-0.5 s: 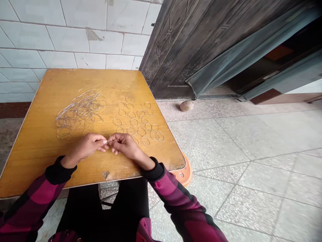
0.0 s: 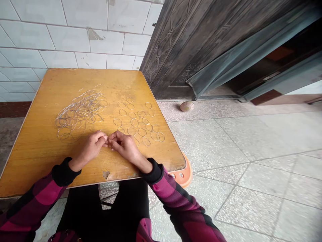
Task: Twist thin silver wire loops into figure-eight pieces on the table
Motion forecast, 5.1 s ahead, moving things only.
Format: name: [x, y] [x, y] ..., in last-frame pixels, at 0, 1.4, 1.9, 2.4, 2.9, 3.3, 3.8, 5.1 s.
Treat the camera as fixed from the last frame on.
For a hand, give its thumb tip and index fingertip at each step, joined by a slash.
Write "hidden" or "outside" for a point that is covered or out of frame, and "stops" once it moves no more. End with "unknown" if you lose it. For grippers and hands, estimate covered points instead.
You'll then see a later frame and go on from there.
thin silver wire loop: [107, 141] [110, 139] [110, 136] [113, 134] [111, 137] stops
left hand: [106, 136]/[107, 141] [105, 135]/[106, 141] [104, 133]/[105, 136] [99, 131]/[96, 125] [102, 135]/[105, 124] [101, 136]/[105, 127] [103, 137]/[105, 129] [100, 133]/[104, 131]
right hand: [108, 141]/[109, 141] [107, 154]/[106, 142] [111, 141]/[107, 135] [113, 138]/[111, 132] [111, 143]/[109, 133] [110, 144]/[106, 133] [109, 141]/[106, 132] [110, 139]/[108, 131]

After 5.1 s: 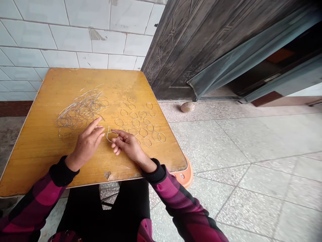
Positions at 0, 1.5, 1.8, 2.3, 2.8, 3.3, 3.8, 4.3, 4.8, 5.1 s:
left hand: [102, 133]/[106, 131] [109, 136]/[110, 139] [108, 137]/[109, 140] [107, 137]/[104, 139] [107, 139]/[105, 139] [107, 137]/[105, 139] [106, 136]/[105, 138] [107, 135]/[107, 135] [105, 133]/[106, 135] [105, 133]/[106, 136]
right hand: [111, 139]/[109, 131] [110, 140]/[107, 133] [110, 140]/[107, 132] [112, 147]/[109, 136] [110, 149]/[110, 144] [110, 148]/[109, 141] [111, 147]/[108, 135] [112, 143]/[110, 131] stops

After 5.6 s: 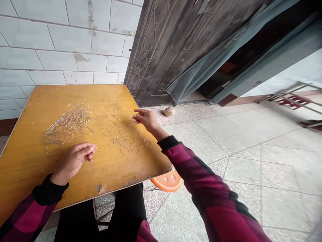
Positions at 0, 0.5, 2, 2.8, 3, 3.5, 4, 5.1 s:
thin silver wire loop: [134, 118] [133, 115] [126, 113] stops
thin silver wire strand: hidden hidden [54, 147] [60, 154] [60, 146] [73, 139] [72, 149] [76, 150]
left hand: [94, 148]/[96, 150] [95, 148]/[96, 150] [48, 148]/[46, 151] [52, 160]/[53, 163] [46, 148]/[45, 148] [66, 142]/[64, 140] [67, 149]/[67, 152] [72, 146]/[73, 145]
right hand: [132, 115]/[133, 111] [130, 111]/[132, 109] [97, 163]/[92, 161] [98, 161]/[94, 161] [98, 161]/[94, 160] [76, 161]/[79, 158] [79, 151]/[81, 153] [80, 147]/[80, 146]

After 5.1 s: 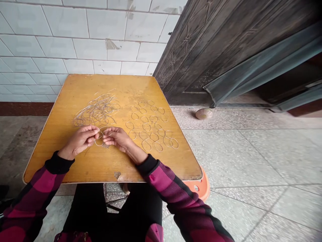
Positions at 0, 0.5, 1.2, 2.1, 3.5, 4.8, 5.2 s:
thin silver wire strand: [100, 136] [101, 132] [101, 132] [98, 135] [100, 137] [104, 136] [108, 131]
left hand: [98, 131]/[98, 130] [97, 131]/[96, 130] [98, 133]/[95, 132] [95, 129]/[96, 129] [99, 131]/[98, 132] [103, 135]/[102, 139] [103, 134]/[103, 134]
right hand: [104, 133]/[104, 133] [103, 134]/[104, 136] [104, 135]/[109, 141] [101, 134]/[105, 131] [103, 134]/[103, 134] [107, 135]/[104, 134] [111, 132]/[106, 130]

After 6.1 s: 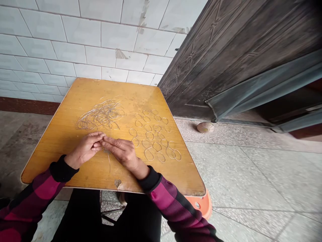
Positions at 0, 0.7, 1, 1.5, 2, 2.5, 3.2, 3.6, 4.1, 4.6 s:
thin silver wire strand: [106, 148] [103, 146] [103, 144] [106, 141] [109, 138] [110, 138] [111, 141] stops
left hand: [105, 136]/[101, 138] [102, 132]/[100, 133] [101, 133]/[99, 135] [103, 133]/[100, 136] [109, 138]/[108, 145] [110, 141]/[109, 146] [113, 143]/[110, 149] [114, 143]/[110, 149] [115, 143]/[110, 148] [112, 140]/[110, 144]
right hand: [109, 149]/[100, 144] [106, 161]/[100, 158] [103, 168]/[101, 163] [118, 152]/[113, 150] [115, 142]/[108, 137] [118, 144]/[111, 136] [116, 146]/[113, 143] [116, 146]/[114, 144] [116, 144]/[113, 145] [114, 137]/[112, 141]

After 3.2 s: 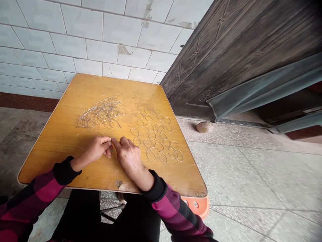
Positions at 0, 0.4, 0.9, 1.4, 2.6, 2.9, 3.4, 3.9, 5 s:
thin silver wire strand: [112, 141] [112, 141] [113, 142] [113, 140] [120, 133] [116, 137] [115, 144] [111, 139] [110, 138]
left hand: [115, 143]/[111, 149] [116, 143]/[111, 149] [116, 143]/[112, 148] [113, 140]/[111, 143] [109, 144]/[115, 139] [111, 141]/[113, 143] [115, 148]/[110, 154] [109, 136]/[108, 137] [111, 136]/[108, 142]
right hand: [117, 146]/[114, 143] [118, 146]/[115, 144] [117, 144]/[114, 144] [116, 137]/[113, 141] [126, 130]/[122, 132] [120, 134]/[118, 138] [116, 140]/[113, 142] [115, 138]/[116, 141] [111, 144]/[110, 146]

